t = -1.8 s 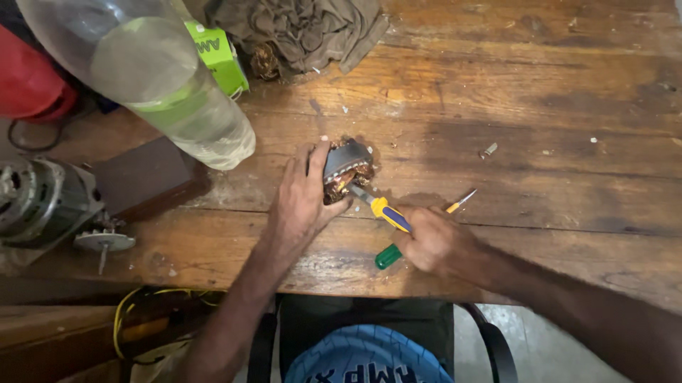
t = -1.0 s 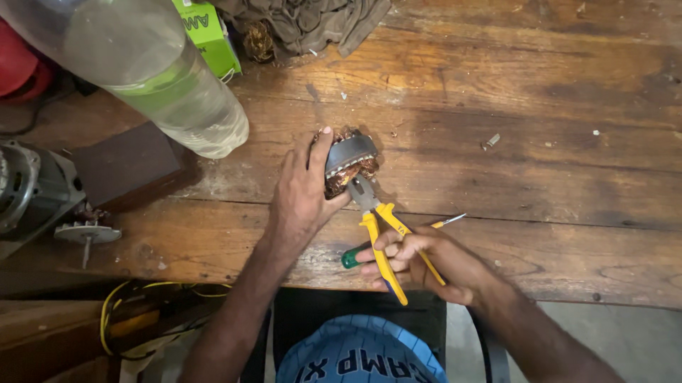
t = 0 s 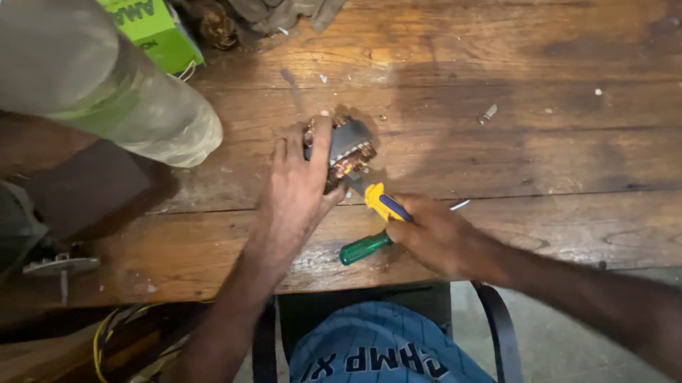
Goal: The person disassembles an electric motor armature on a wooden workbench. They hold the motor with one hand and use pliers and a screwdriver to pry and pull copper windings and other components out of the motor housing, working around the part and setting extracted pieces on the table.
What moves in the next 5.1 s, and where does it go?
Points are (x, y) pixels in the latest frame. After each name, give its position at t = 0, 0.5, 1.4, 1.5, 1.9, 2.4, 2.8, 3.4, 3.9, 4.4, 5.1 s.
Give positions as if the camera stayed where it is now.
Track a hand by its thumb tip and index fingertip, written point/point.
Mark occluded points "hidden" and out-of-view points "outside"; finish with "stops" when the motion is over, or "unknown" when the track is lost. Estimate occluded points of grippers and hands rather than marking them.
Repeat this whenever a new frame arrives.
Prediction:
motor stator with copper windings: (346, 149) (342, 156) (341, 152) (340, 150) (341, 149) (342, 151) (341, 149) (344, 150) (321, 145) (329, 146) (334, 147)
yellow-handled pliers: (380, 202) (386, 204) (391, 211) (386, 208) (377, 209) (369, 207) (371, 193) (373, 193) (366, 201) (368, 214) (366, 211)
green-handled screwdriver: (373, 245) (373, 245) (373, 273) (364, 265) stops
left hand: (343, 192)/(321, 115) (341, 190)/(314, 123) (343, 189)/(311, 119) (346, 185)/(310, 117) (339, 190)/(311, 117) (338, 194)/(319, 118) (347, 187)/(318, 117) (349, 188)/(320, 117) (334, 185)/(292, 111) (333, 183)/(304, 114) (329, 187)/(311, 111)
right hand: (388, 228)/(388, 227) (407, 247)/(402, 207) (407, 225)/(379, 225) (402, 223)/(374, 223) (390, 226)/(372, 227) (381, 232)/(361, 219) (380, 219)/(376, 200) (385, 219)/(378, 191) (377, 197)/(346, 205) (379, 226)/(356, 224) (373, 217)/(346, 220)

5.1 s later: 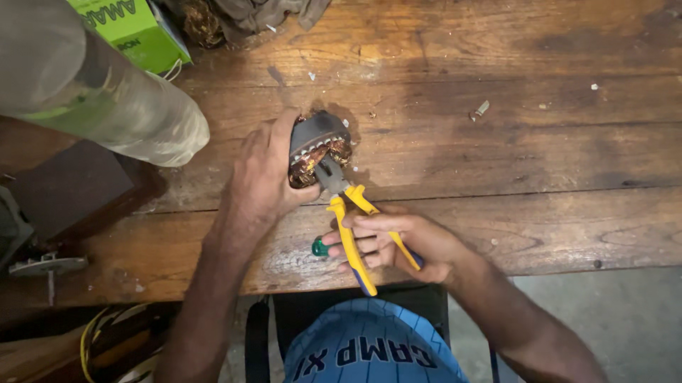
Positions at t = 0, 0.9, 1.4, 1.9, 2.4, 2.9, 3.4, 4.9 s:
motor stator with copper windings: (319, 146) (320, 151) (323, 151) (335, 136) (334, 133) (338, 130) (323, 136) (327, 133)
yellow-handled pliers: (352, 211) (344, 207) (342, 210) (345, 206) (345, 202) (350, 202) (334, 207) (366, 176)
green-handled screwdriver: (321, 247) (335, 254) (327, 264) (334, 263) stops
left hand: (315, 186)/(293, 109) (315, 186)/(299, 111) (316, 193)/(305, 109) (361, 124)/(350, 120) (353, 125)/(348, 119) (363, 122)/(352, 116) (349, 115)/(336, 116) (366, 96)/(334, 90)
right hand: (358, 216)/(332, 220) (349, 208)/(330, 211) (343, 217)/(328, 229) (331, 224)/(335, 227) (347, 222)/(337, 220) (362, 205)/(340, 210) (350, 224)/(316, 227) (387, 200)/(390, 186)

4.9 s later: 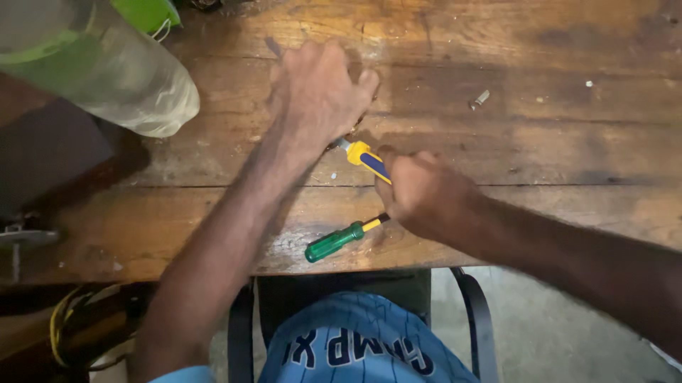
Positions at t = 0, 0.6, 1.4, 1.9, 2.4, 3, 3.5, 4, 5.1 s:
motor stator with copper windings: (328, 111) (340, 111) (319, 113) (330, 110) (340, 105) (331, 102) (339, 101) (312, 113) (310, 112)
yellow-handled pliers: (365, 159) (382, 176) (379, 226) (346, 190) (346, 182) (346, 177) (339, 176) (324, 182) (328, 208)
left hand: (372, 73)/(338, 65) (370, 85)/(347, 84) (348, 81)/(334, 92) (361, 89)/(346, 99) (376, 91)/(350, 97) (364, 91)/(341, 99) (364, 90)/(349, 94) (336, 109)/(328, 96) (333, 106)/(333, 105)
right hand: (386, 184)/(389, 170) (388, 208)/(385, 175) (399, 250)/(376, 243) (358, 198)/(330, 204) (358, 181)/(333, 192) (360, 184)/(358, 197) (361, 178)/(340, 188) (331, 181)/(315, 195) (340, 236)/(312, 216)

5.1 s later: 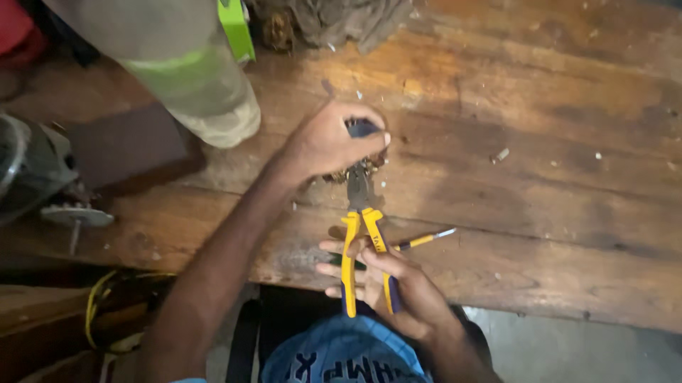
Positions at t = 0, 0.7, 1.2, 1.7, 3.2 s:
motor stator with copper windings: (360, 144) (367, 149) (375, 148) (384, 145) (361, 151)
yellow-handled pliers: (363, 228) (370, 215) (372, 209) (377, 206) (458, 229)
left hand: (381, 141)/(379, 140) (391, 147)/(385, 136) (399, 147)/(386, 142) (411, 151)/(384, 143) (377, 122)/(376, 122)
right hand: (372, 254)/(346, 233) (385, 241)/(358, 221) (384, 231)/(363, 213) (388, 221)/(363, 221) (458, 255)/(448, 251)

